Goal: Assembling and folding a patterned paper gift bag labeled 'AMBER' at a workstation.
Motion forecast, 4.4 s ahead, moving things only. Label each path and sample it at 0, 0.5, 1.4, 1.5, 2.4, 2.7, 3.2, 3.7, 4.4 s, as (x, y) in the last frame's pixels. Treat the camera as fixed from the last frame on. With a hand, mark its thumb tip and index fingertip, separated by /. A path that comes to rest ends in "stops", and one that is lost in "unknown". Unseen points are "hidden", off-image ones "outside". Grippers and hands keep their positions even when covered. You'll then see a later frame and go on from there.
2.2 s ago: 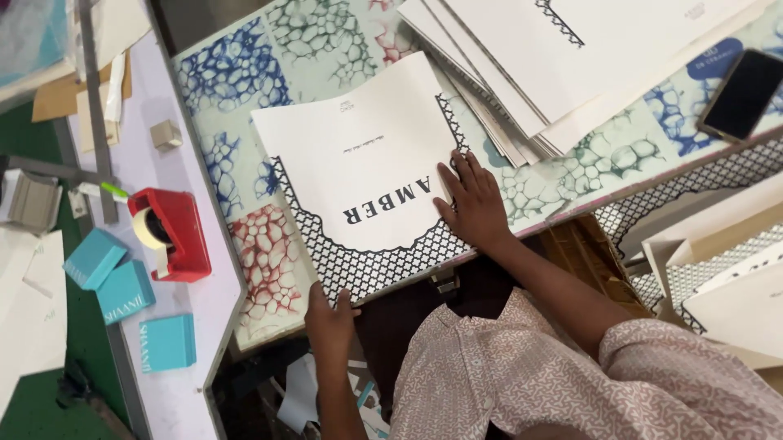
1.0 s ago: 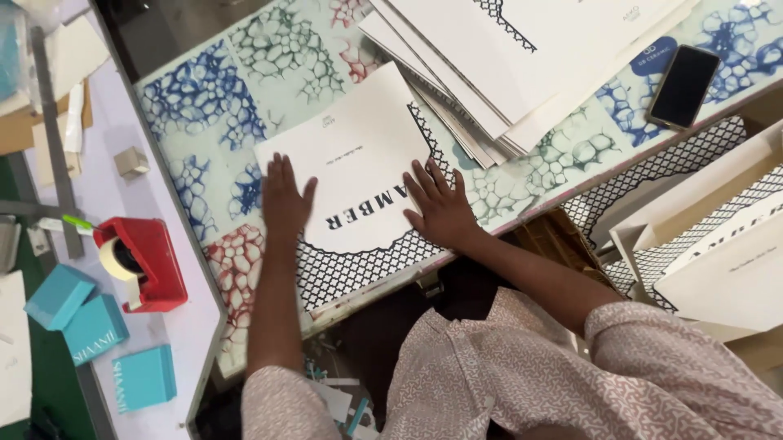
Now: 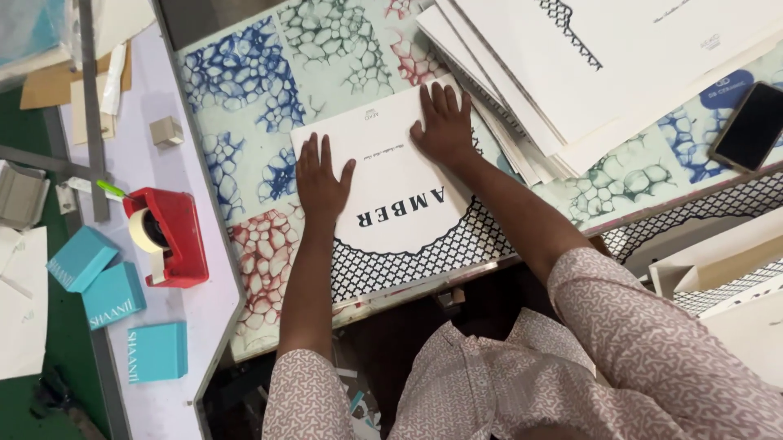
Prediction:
white patterned AMBER paper gift bag: (398, 193) (397, 185) (417, 156) (415, 159) (409, 169) (406, 166) (410, 218) (436, 222) (394, 195)
left hand: (354, 161)/(324, 135) (351, 155)/(318, 130) (409, 255)/(387, 220) (412, 255)/(387, 220) (391, 250)/(373, 225) (344, 235)/(321, 227) (366, 317)/(351, 304) unknown
right hand: (416, 125)/(427, 85) (426, 132)/(434, 95) (474, 206)/(485, 167) (473, 208)/(483, 169) (467, 216)/(476, 178) (496, 182)/(518, 153) (513, 226)/(519, 204) (553, 241)/(551, 243) (533, 242)/(535, 238)

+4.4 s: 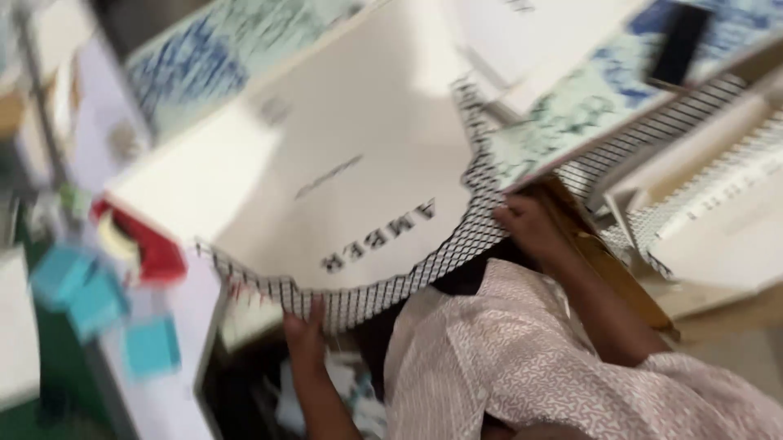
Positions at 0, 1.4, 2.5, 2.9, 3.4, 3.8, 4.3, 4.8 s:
white patterned AMBER paper gift bag: (349, 183) (313, 84) (376, 199) (373, 198) (348, 199) (342, 188) (342, 184) (329, 182)
left hand: (315, 300)/(301, 285) (266, 264)/(265, 233) (402, 202)/(357, 140) (386, 202)/(367, 167) (432, 230)/(397, 200) (426, 215)/(381, 191) (402, 200)/(377, 180) (366, 145)/(355, 148)
right hand: (492, 215)/(495, 211) (498, 165)/(478, 152) (441, 166)/(437, 141) (376, 213)/(346, 162) (350, 243)/(328, 191) (467, 171)/(480, 137) (420, 205)/(430, 212) (415, 243)/(411, 218)

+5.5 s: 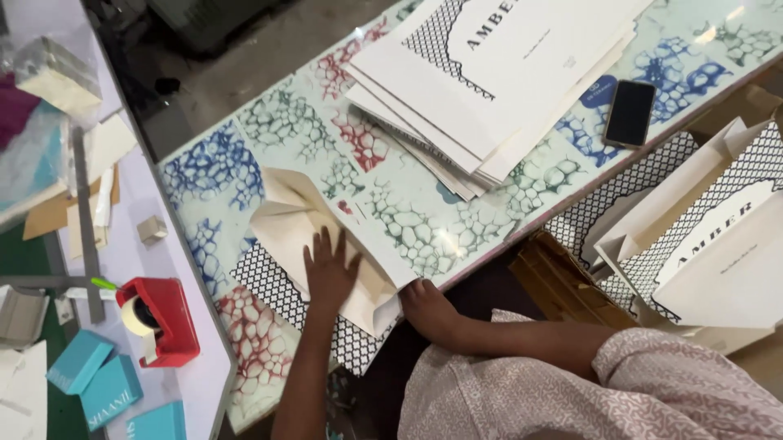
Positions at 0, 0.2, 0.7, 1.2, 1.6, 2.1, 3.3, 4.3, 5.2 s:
white patterned AMBER paper gift bag: (324, 266) (319, 261) (318, 258) (322, 249) (325, 241) (336, 244) (340, 236) (331, 242) (340, 249)
left hand: (364, 255)/(345, 230) (387, 267)/(366, 240) (377, 262)/(352, 234) (425, 273)/(394, 251) (418, 283)/(410, 257) (425, 287)/(416, 259) (389, 300)/(384, 288) (398, 307)/(365, 247) (400, 311)/(361, 256)
right hand: (416, 308)/(413, 290) (413, 304)/(409, 288) (413, 304)/(411, 290) (399, 306)/(397, 294) (435, 279)/(429, 270) (445, 260)/(436, 253) (418, 266)/(412, 256) (374, 244)/(378, 217) (363, 263)/(359, 235)

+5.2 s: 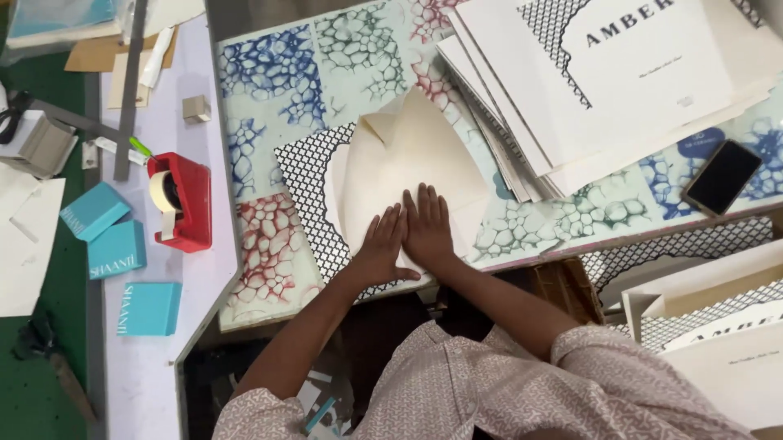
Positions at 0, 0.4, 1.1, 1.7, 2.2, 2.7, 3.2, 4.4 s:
white patterned AMBER paper gift bag: (385, 196) (385, 189) (410, 257) (412, 265) (420, 255) (421, 249) (425, 241) (422, 267)
left hand: (421, 277)/(402, 210) (404, 251)/(390, 204) (398, 167)/(396, 161) (398, 167)/(409, 166) (411, 156)/(412, 160) (416, 153)/(419, 157) (435, 205)/(413, 163) (414, 163)/(404, 176)
right hand: (403, 218)/(410, 189) (397, 225)/(412, 189) (421, 238)/(418, 230) (427, 174)/(420, 171) (453, 167)/(457, 158) (461, 160)/(465, 149) (439, 203)/(460, 158) (438, 211)/(450, 179)

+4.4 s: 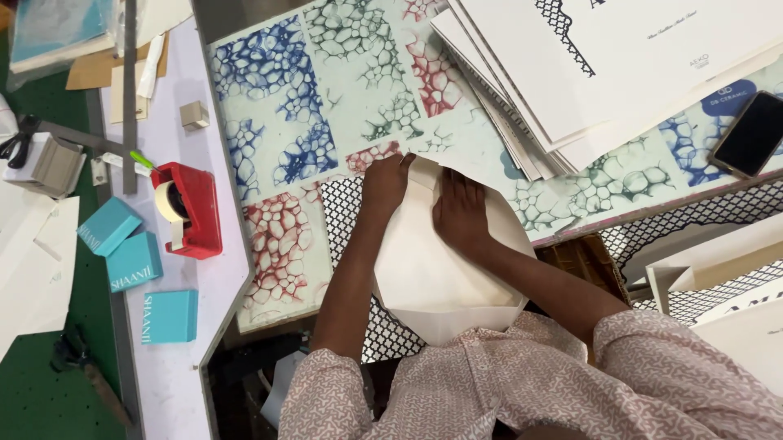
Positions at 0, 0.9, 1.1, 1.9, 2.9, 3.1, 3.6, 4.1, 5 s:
white patterned AMBER paper gift bag: (428, 259) (437, 247) (434, 248) (420, 261) (406, 259) (386, 268) (400, 315) (412, 324) (403, 340)
left hand: (412, 155)/(403, 169) (422, 165)/(413, 165) (427, 164)/(414, 166) (426, 199)/(418, 166) (413, 166)/(393, 153) (409, 181)/(397, 169) (447, 252)/(434, 255) (425, 275)/(412, 276) (449, 304)/(423, 312)
right hand: (441, 202)/(449, 169) (442, 194)/(441, 165) (439, 198)/(438, 170) (435, 215)/(435, 205) (436, 155)/(436, 144) (443, 162)/(441, 145) (460, 237)/(455, 239) (459, 249)/(460, 245) (485, 281)/(478, 274)

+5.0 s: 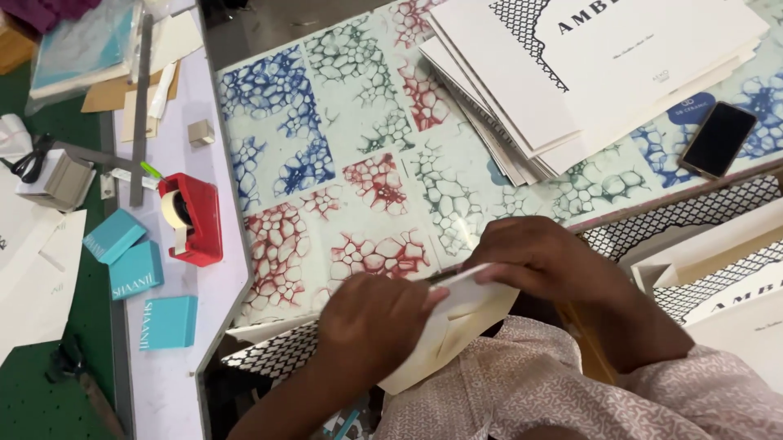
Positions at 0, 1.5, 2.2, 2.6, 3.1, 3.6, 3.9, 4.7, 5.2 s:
white patterned AMBER paper gift bag: (398, 330) (403, 315) (415, 234) (416, 266) (413, 250) (409, 249) (413, 250) (392, 230) (380, 233)
left hand: (441, 293)/(416, 301) (422, 295)/(413, 293) (395, 164)/(386, 153) (413, 199)/(395, 171) (423, 203)/(412, 170) (419, 208)/(414, 176) (402, 194)/(385, 173) (320, 198)/(313, 194) (359, 184)/(326, 164)
right hand: (475, 273)/(469, 268) (463, 299)/(444, 271) (455, 134)/(461, 140) (438, 177)/(440, 154) (432, 186)/(440, 158) (444, 191)/(449, 162) (463, 202)/(471, 173) (424, 261)/(414, 242) (419, 218)/(411, 191)

